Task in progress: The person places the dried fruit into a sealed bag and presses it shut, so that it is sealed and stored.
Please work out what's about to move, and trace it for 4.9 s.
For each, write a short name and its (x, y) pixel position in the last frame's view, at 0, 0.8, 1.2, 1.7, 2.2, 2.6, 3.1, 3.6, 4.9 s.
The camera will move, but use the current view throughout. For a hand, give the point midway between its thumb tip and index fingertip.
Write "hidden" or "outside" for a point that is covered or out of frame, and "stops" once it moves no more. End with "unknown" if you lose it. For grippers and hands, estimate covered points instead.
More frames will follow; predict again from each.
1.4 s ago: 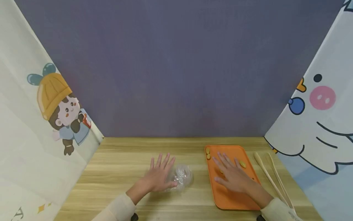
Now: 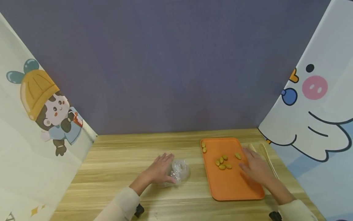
cream-colored tongs: (267, 167) (267, 167) (267, 167) (267, 167) (267, 167) (268, 168) (267, 162) (262, 161) (262, 167)
right hand: (243, 158) (270, 165) (273, 169) (274, 172) (274, 173) (274, 174) (273, 163) (266, 162) (269, 170)

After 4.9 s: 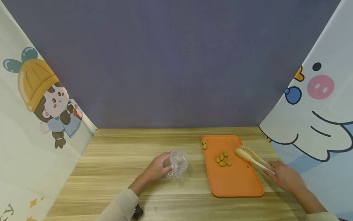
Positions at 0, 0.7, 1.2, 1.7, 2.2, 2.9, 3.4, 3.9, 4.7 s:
cream-colored tongs: (263, 165) (263, 166) (263, 166) (262, 163) (260, 161) (254, 160) (250, 158) (245, 157) (240, 155)
yellow dried fruit piece: hidden hidden hidden (238, 149) (235, 148) (228, 146) (223, 144) (218, 144) (212, 144)
right hand: (269, 168) (269, 170) (268, 170) (268, 168) (265, 166) (259, 164) (255, 162) (250, 161) (244, 160)

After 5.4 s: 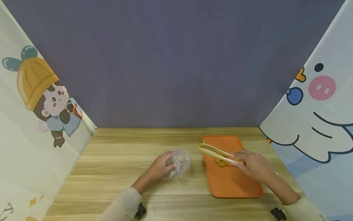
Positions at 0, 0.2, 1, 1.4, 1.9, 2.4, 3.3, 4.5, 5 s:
cream-colored tongs: (229, 158) (226, 158) (217, 158) (219, 157) (227, 156) (234, 157) (247, 163) (254, 170) (254, 171)
yellow dried fruit piece: (201, 147) (197, 147) (184, 158) hidden hidden hidden hidden hidden hidden
right hand: (234, 162) (231, 162) (222, 163) (224, 161) (231, 160) (239, 161) (252, 168) (260, 177) (260, 177)

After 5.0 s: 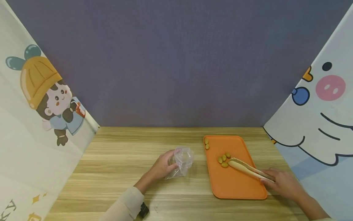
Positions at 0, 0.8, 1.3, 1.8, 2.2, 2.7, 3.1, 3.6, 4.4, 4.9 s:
cream-colored tongs: (258, 173) (257, 171) (255, 168) (251, 166) (248, 164) (246, 162) (244, 161) (240, 159) (230, 157) (224, 157)
yellow dried fruit piece: hidden (230, 160) (228, 157) (225, 156) (221, 153) (218, 151) (217, 151) (212, 149) (201, 149) (195, 151)
right hand: (264, 179) (264, 178) (262, 174) (259, 172) (255, 169) (252, 167) (250, 166) (246, 164) (236, 162) (229, 161)

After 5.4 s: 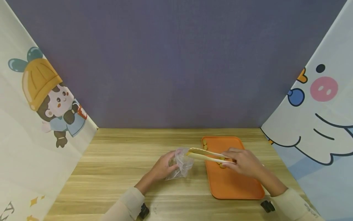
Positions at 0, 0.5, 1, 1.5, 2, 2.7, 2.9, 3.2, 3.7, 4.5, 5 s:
cream-colored tongs: (218, 157) (219, 156) (227, 156) (234, 158) (240, 160) (246, 166) (248, 167) (249, 170) stops
right hand: (223, 161) (225, 159) (232, 159) (240, 162) (246, 166) (253, 172) (254, 173) (256, 176) stops

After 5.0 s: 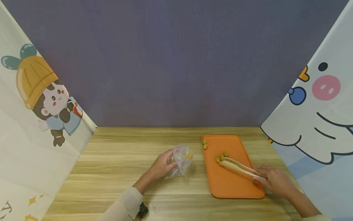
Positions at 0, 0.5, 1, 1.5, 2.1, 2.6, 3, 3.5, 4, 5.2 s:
cream-colored tongs: (248, 170) (248, 168) (247, 167) (245, 164) (241, 161) (236, 158) (230, 155) (224, 153) (217, 154) (221, 152)
yellow dried fruit piece: (222, 161) (221, 160) (221, 158) (218, 155) (214, 152) (208, 150) (201, 148) (195, 149) (188, 151) (185, 153)
right hand: (257, 177) (257, 175) (256, 173) (253, 170) (249, 166) (243, 164) (237, 159) (230, 158) (224, 158) (227, 157)

